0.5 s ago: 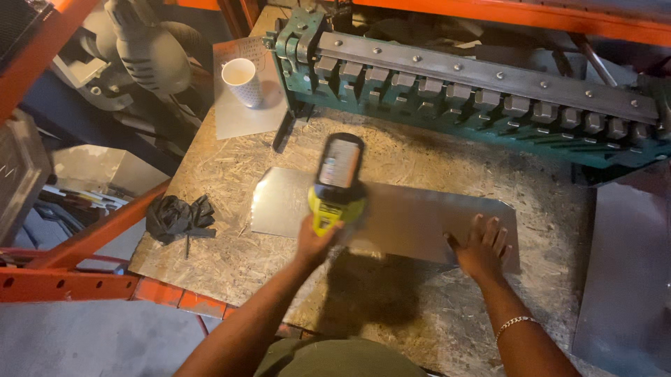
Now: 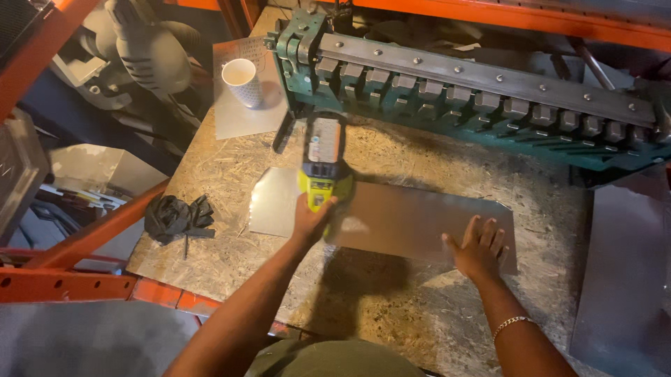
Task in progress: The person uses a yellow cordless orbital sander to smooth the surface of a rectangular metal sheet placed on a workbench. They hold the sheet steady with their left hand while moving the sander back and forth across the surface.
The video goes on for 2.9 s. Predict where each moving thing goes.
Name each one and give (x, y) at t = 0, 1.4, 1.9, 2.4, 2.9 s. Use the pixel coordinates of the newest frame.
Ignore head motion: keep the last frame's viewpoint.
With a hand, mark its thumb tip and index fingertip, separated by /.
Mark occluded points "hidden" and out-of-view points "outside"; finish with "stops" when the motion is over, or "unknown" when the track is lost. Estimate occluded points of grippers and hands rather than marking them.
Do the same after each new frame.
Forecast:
yellow cordless orbital sander: (325, 173) (321, 200) (328, 178) (396, 192) (404, 220)
left hand: (342, 194)/(332, 203) (331, 233)/(322, 237) (345, 208)/(331, 215) (400, 232)/(390, 233) (401, 265)/(392, 263)

